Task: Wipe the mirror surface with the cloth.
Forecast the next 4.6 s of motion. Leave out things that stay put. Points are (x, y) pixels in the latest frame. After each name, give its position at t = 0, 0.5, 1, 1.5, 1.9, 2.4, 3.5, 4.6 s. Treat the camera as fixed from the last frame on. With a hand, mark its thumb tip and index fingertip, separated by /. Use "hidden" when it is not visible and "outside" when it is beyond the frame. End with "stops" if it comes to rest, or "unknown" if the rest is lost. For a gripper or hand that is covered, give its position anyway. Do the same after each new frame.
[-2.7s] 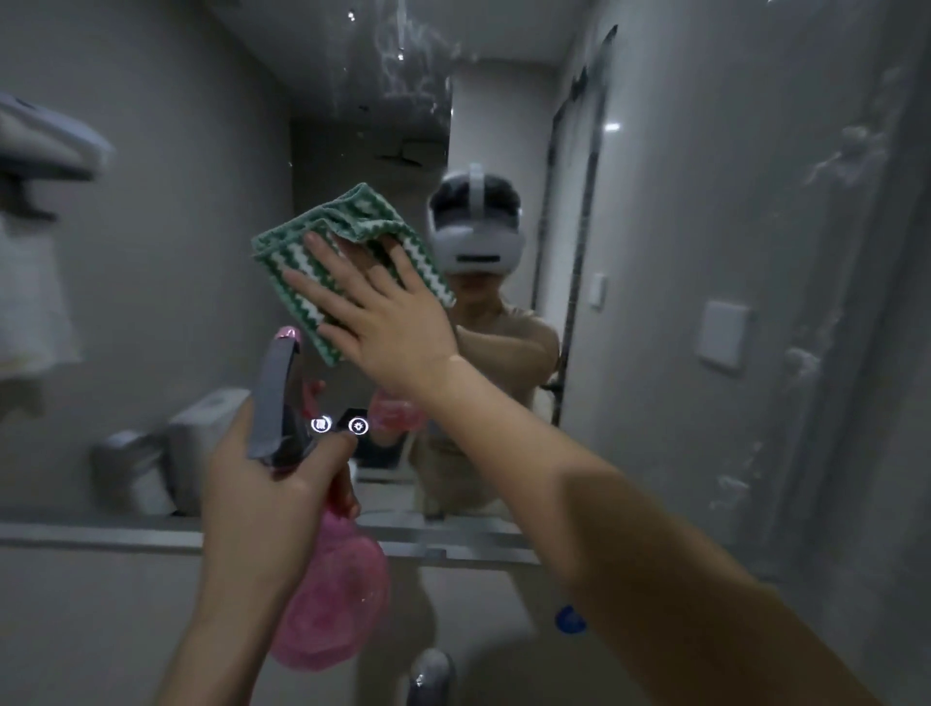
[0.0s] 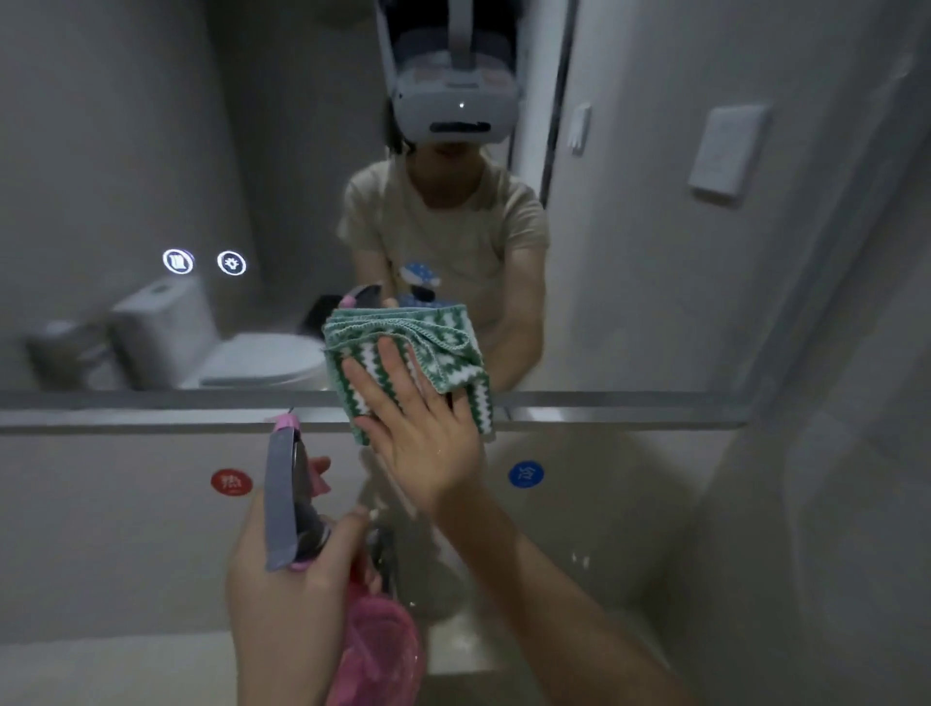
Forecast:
green and white striped cloth: (409, 368) (687, 352) (764, 330) outside outside outside outside outside
pink spray bottle: (346, 597) (588, 571) (621, 515) (701, 311) (714, 18) (670, 67) outside outside
left hand: (372, 506)/(341, 539) (612, 506)/(588, 455) (636, 450)/(629, 428) (766, 219)/(765, 186) outside outside outside outside
right hand: (355, 410)/(353, 352) (628, 376)/(652, 327) (706, 343)/(755, 295) outside outside outside outside outside

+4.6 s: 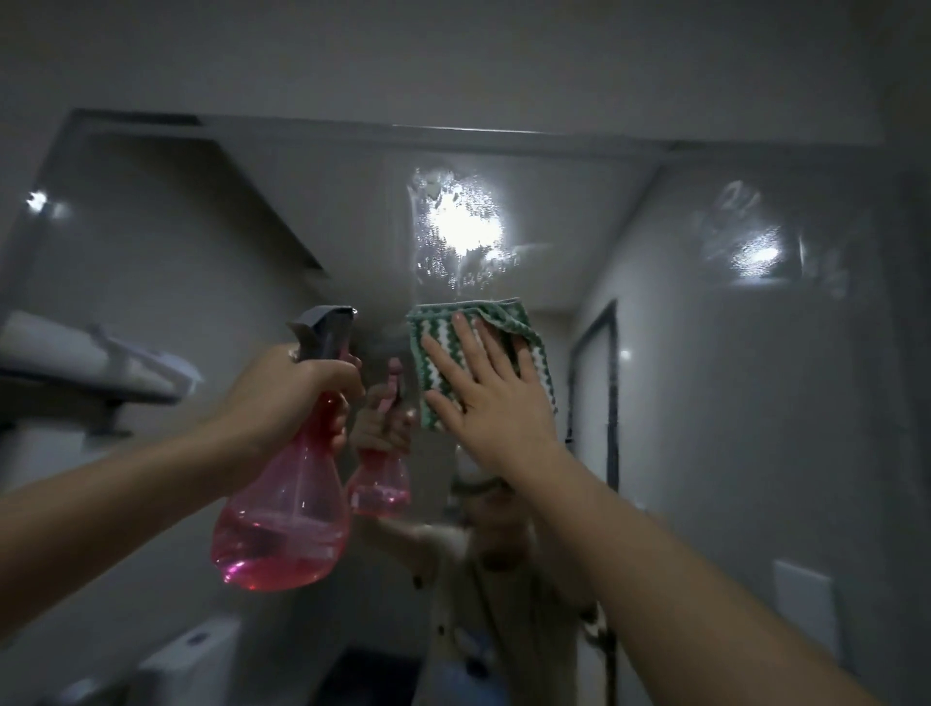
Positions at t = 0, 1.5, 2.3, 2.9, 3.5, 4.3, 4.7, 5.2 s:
green and white striped cloth: (480, 361) (629, 414) (462, 402) (707, 469) (442, 503) (452, 271) (487, 409) (483, 399)
pink spray bottle: (295, 473) (389, 558) (259, 572) (497, 631) (252, 678) (281, 449) (281, 567) (261, 512)
left hand: (355, 394)/(366, 376) (447, 474)/(458, 467) (326, 484)/(325, 476) (538, 533)/(547, 536) (342, 568)/(336, 557) (327, 383)/(328, 375) (341, 473)/(338, 462) (321, 432)/(323, 410)
right hand: (429, 385)/(425, 325) (568, 426)/(589, 364) (425, 428)/(410, 372) (646, 492)/(651, 424) (391, 547)/(384, 487) (401, 291)/(401, 244) (431, 435)/(435, 371) (428, 417)/(430, 355)

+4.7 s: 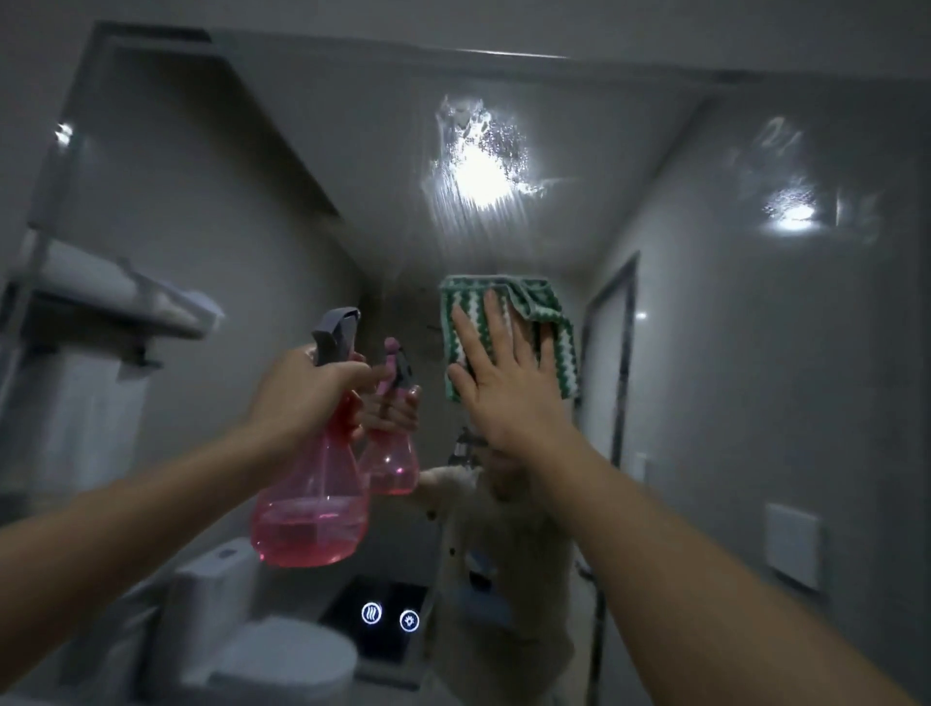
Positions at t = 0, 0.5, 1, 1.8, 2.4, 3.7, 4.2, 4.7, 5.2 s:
green and white striped cloth: (508, 338) (504, 328) (485, 156) (455, 137) (561, 219) (428, 135) (437, 93) (626, 93) (473, 91)
pink spray bottle: (320, 460) (301, 412) (311, 254) (266, 236) (386, 299) (261, 230) (293, 222) (429, 235) (251, 237)
left hand: (372, 384)/(370, 374) (354, 346)/(356, 326) (353, 192)/(350, 184) (308, 174)/(308, 167) (430, 233)/(432, 227) (306, 171)/(305, 171) (330, 167)/(326, 168) (467, 179)/(470, 177) (292, 183)/(291, 182)
right hand: (453, 360)/(460, 300) (451, 343)/(455, 284) (433, 168)/(440, 122) (402, 137)/(416, 89) (511, 236)/(509, 181) (373, 130)/(397, 81) (385, 99)/(394, 52) (571, 91)/(592, 48) (420, 85)/(439, 43)

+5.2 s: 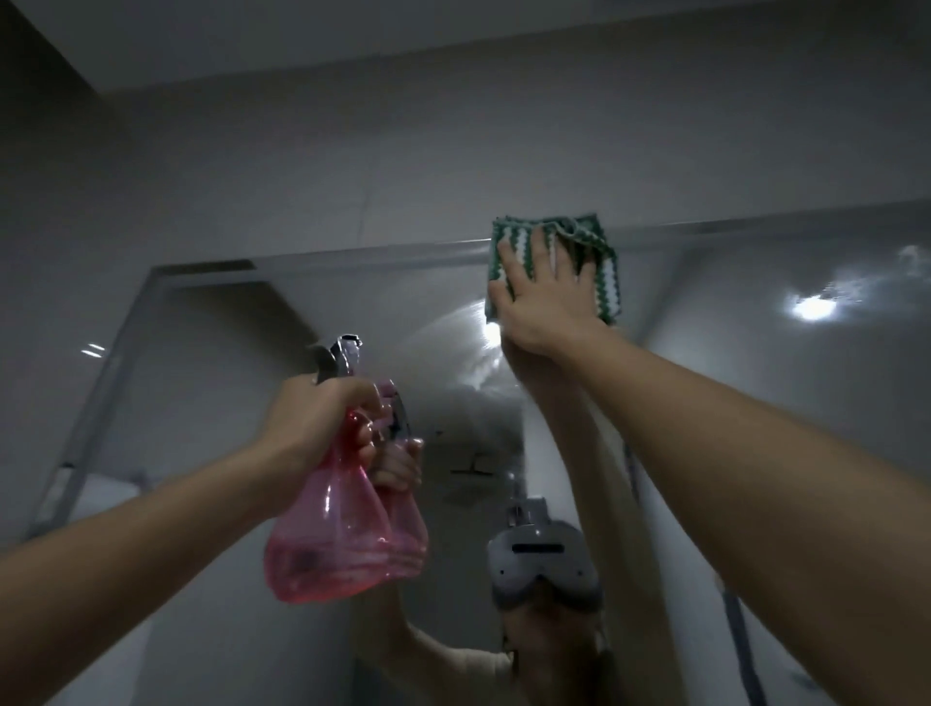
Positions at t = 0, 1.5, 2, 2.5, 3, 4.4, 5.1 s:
green and white striped cloth: (553, 271) outside outside (836, 351) (774, 334) (775, 303) (912, 225)
pink spray bottle: (333, 491) outside outside (763, 610) (754, 600) (685, 474) (838, 428)
left hand: (377, 408)/(379, 411) outside outside (764, 479)/(780, 479) (765, 486)/(759, 472) (720, 382)/(714, 376) (853, 345)/(868, 346)
right hand: (498, 275)/(507, 233) outside outside (771, 359)/(775, 295) (734, 356)/(710, 301) (721, 310)/(721, 255) (865, 231)/(851, 193)

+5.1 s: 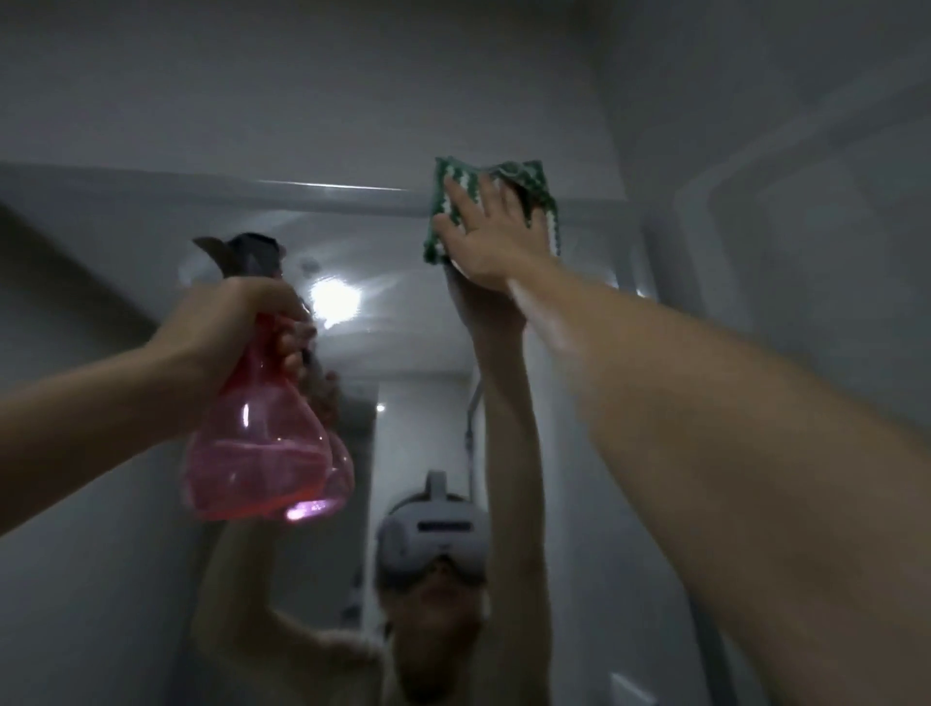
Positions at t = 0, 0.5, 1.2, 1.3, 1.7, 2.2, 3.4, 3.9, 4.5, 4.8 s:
green and white striped cloth: (493, 214) (623, 293) (537, 476) (434, 447) (208, 292) (476, 209) outside outside outside outside
pink spray bottle: (258, 400) (343, 442) (209, 540) (118, 530) outside (239, 374) hidden hidden hidden hidden
left hand: (308, 316)/(311, 317) (400, 344)/(403, 344) (314, 393)/(327, 380) (221, 378)/(238, 369) outside/(1, 318) (294, 281)/(291, 274) outside unknown
right hand: (440, 213)/(452, 175) (576, 293)/(595, 250) (464, 490)/(490, 408) (357, 467)/(380, 385) (133, 314)/(132, 257) (421, 210)/(434, 171) outside outside outside outside

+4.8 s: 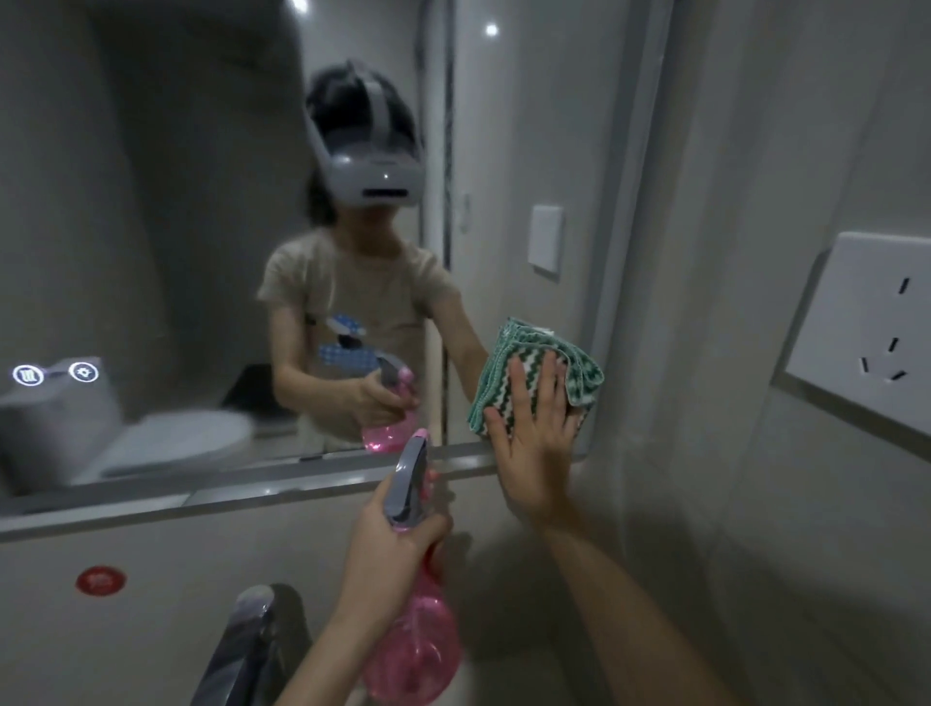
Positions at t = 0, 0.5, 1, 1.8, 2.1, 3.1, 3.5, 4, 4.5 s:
green and white striped cloth: (537, 378) (564, 402) (565, 401) (565, 404) (563, 405) (569, 192) (572, 196) (596, 100) (596, 105)
pink spray bottle: (412, 590) (451, 605) (466, 609) (442, 543) (456, 487) (413, 314) (401, 225) (406, 4) outside
left hand: (454, 526)/(437, 512) (477, 537)/(466, 538) (491, 539)/(481, 522) (466, 477)/(463, 451) (488, 424)/(480, 401) (459, 232)/(450, 205) (455, 125)/(448, 109) outside outside
right hand: (496, 397)/(525, 353) (533, 422)/(564, 379) (531, 420)/(556, 381) (532, 418)/(560, 376) (534, 418)/(561, 376) (522, 216)/(546, 151) (522, 218)/(547, 150) (538, 114)/(569, 33) (544, 117)/(567, 50)

